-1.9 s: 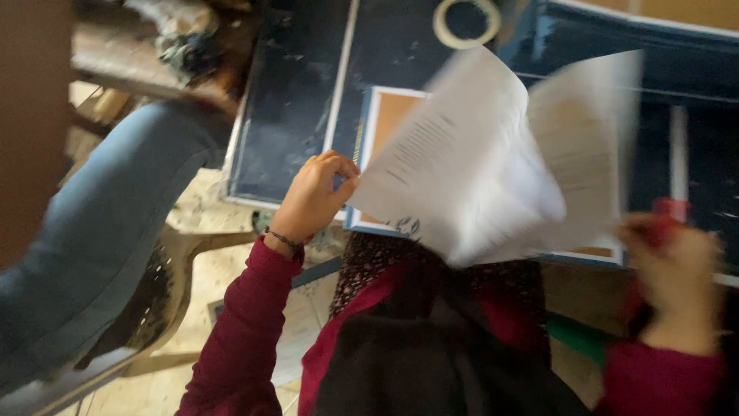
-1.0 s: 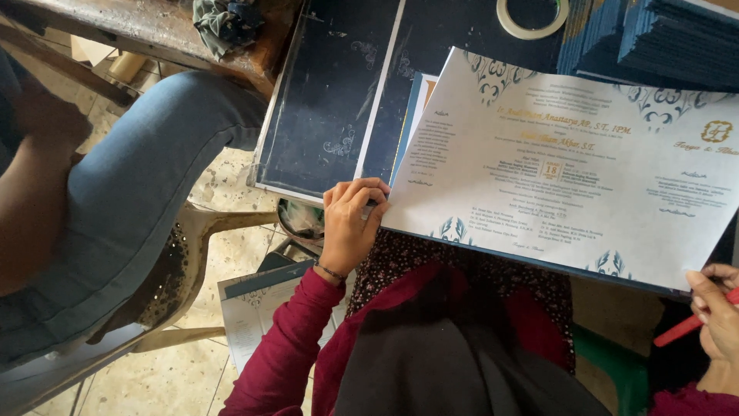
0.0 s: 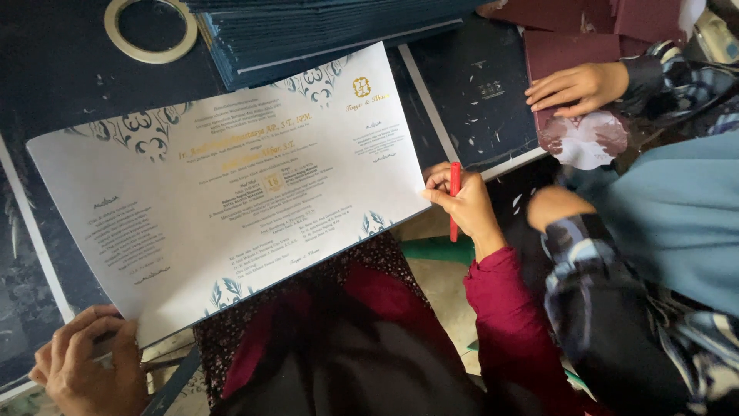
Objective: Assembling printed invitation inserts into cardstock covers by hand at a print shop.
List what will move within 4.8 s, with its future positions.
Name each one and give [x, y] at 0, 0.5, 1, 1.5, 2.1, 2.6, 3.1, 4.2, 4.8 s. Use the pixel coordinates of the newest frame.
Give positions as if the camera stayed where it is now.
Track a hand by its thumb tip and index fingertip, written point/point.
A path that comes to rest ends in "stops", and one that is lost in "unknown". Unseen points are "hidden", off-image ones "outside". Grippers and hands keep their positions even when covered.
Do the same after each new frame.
white printed invitation insert: [248, 191] [251, 191] [262, 194] [273, 194] [255, 202] [267, 204] [283, 188] [271, 194] [274, 189]
red creasing stick: [455, 201] [455, 203] [456, 206] [451, 204] [445, 201] [449, 198] [456, 207] [451, 213] [482, 234]
left hand: [130, 326]/[123, 326] [122, 326]/[118, 332] [135, 335]/[122, 335] [295, 213]/[269, 143] [388, 146]/[365, 84] [383, 152]/[360, 88] [142, 244]/[78, 195] [175, 344]/[140, 314] [263, 252]/[236, 217]
right hand: [423, 193]/[430, 191] [424, 194]/[429, 191] [427, 197]/[436, 194] [426, 202]/[418, 176] [422, 200]/[415, 177] [425, 200]/[420, 179] [435, 195]/[437, 195] [427, 192]/[428, 193] [479, 176]/[486, 174]

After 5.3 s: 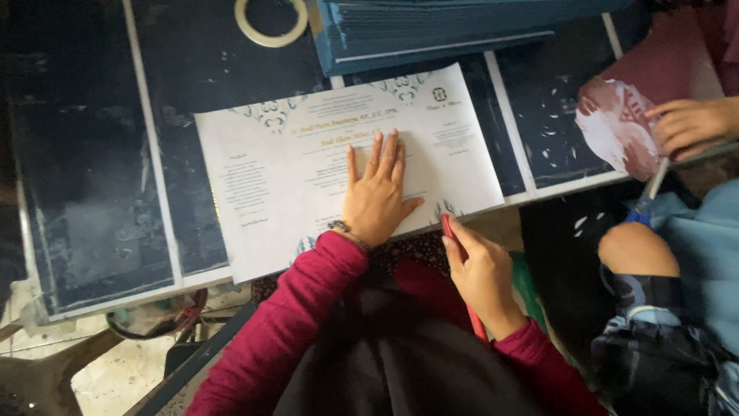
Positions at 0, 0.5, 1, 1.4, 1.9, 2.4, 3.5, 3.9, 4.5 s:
red creasing stick: [464, 277] [420, 138] [419, 139] [463, 274] [455, 265] [421, 159] [398, 218] [402, 221] [325, 302]
left hand: [422, 202]/[402, 145] [422, 204]/[401, 148] [424, 200]/[401, 147] [431, 175]/[416, 126] [376, 194]/[366, 153] [263, 229]/[216, 197] [234, 206]/[225, 212] [240, 198]/[238, 198] [225, 209]/[216, 216]
right hand: [443, 241]/[447, 217] [403, 94]/[400, 79] [404, 92]/[398, 77] [448, 237]/[445, 216] [439, 222]/[439, 201] [402, 115]/[402, 100] [380, 182]/[375, 162] [380, 183]/[379, 164] [305, 253]/[303, 231]

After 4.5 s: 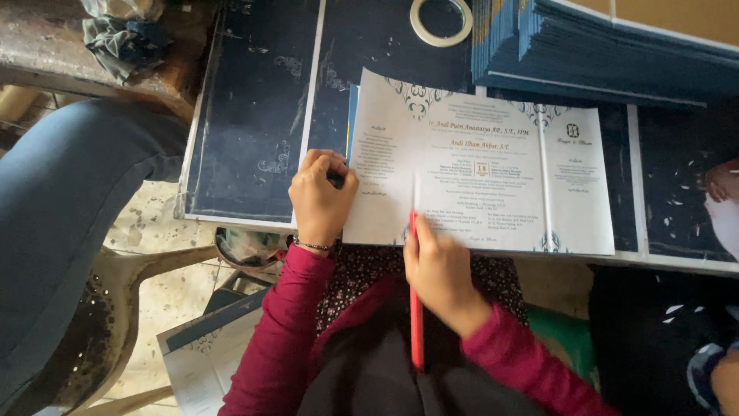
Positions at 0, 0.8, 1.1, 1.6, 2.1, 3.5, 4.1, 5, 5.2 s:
white printed invitation insert: [479, 171] [475, 174] [476, 173] [478, 173] [463, 178] [465, 177] [464, 180] [469, 177] [471, 177]
red creasing stick: [416, 291] [418, 160] [416, 279] [417, 301] [532, 175] [622, 220] [592, 226] [554, 167] [532, 141]
left hand: [351, 174]/[342, 178] [350, 174]/[339, 178] [350, 175]/[340, 179] [348, 173]/[340, 178] [332, 176]/[328, 177] [338, 173]/[331, 165] stops
right hand: [410, 238]/[414, 218] [414, 112]/[416, 106] [413, 225]/[412, 211] [411, 253]/[416, 226] [539, 127]/[540, 118] [584, 198]/[592, 203] [559, 213]/[571, 218] [520, 145]/[527, 144] [492, 122]/[485, 113]

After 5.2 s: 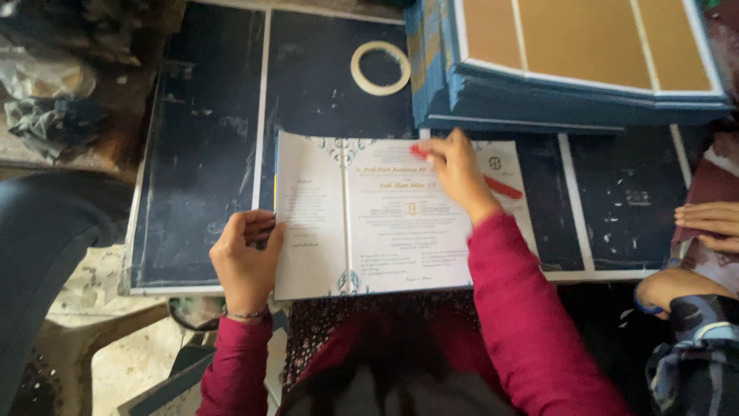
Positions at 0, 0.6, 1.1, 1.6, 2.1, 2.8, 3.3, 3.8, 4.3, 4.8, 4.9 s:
red creasing stick: [465, 171] [427, 166] [389, 153] [369, 202] [353, 264] [341, 171] [512, 198] [461, 182] [385, 186] [334, 261] [320, 281]
left hand: [280, 226]/[266, 219] [278, 226]/[265, 219] [276, 227]/[263, 222] [275, 228]/[263, 223] [253, 229]/[257, 217] [274, 221]/[256, 204] [302, 243]/[278, 213] [294, 249]/[280, 220] [309, 299]/[298, 243] [278, 287]/[302, 205] [301, 312]/[308, 205]
right hand: [428, 156]/[420, 149] [393, 157]/[377, 148] [347, 145]/[337, 136] [323, 205]/[337, 215] [323, 275]/[305, 281] [300, 164]/[287, 167] [504, 175]/[502, 179] [441, 167]/[434, 152] [375, 153]/[366, 136] [302, 286]/[286, 275] [329, 295]/[313, 271]

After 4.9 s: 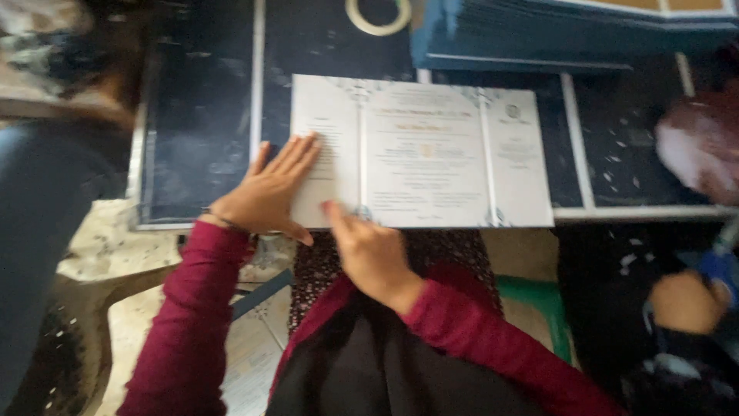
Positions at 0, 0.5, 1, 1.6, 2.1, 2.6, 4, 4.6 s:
red creasing stick: [335, 217] [370, 227] [450, 265] [491, 196] [508, 216] [396, 118] [513, 255] [575, 248]
left hand: [315, 253]/[319, 147] [318, 240]/[315, 146] [316, 241]/[317, 146] [322, 247]/[313, 148] [323, 210]/[303, 145] [319, 200]/[300, 145] [359, 174]/[322, 123] [340, 200]/[306, 142]
right hand: [344, 231]/[327, 208] [368, 236]/[364, 211] [436, 230]/[436, 201] [489, 157]/[494, 137] [501, 170]/[503, 154] [368, 100]/[353, 92] [514, 216]/[520, 194] [552, 222]/[543, 195]

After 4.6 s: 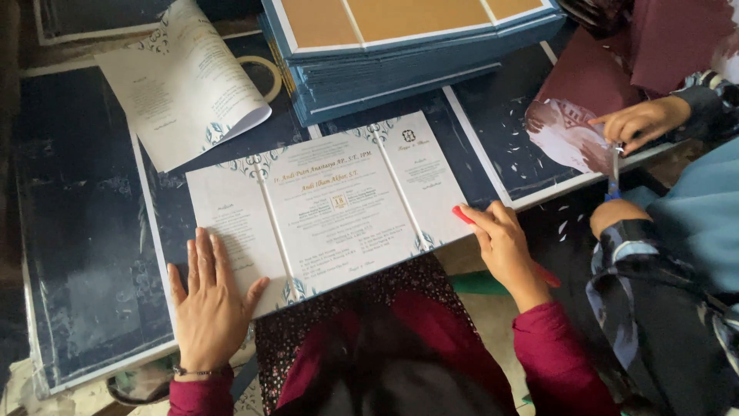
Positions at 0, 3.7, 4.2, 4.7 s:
red creasing stick: [506, 246] hidden hidden [467, 124]
left hand: [266, 280]/[213, 234] outside outside [231, 388]/[234, 376]

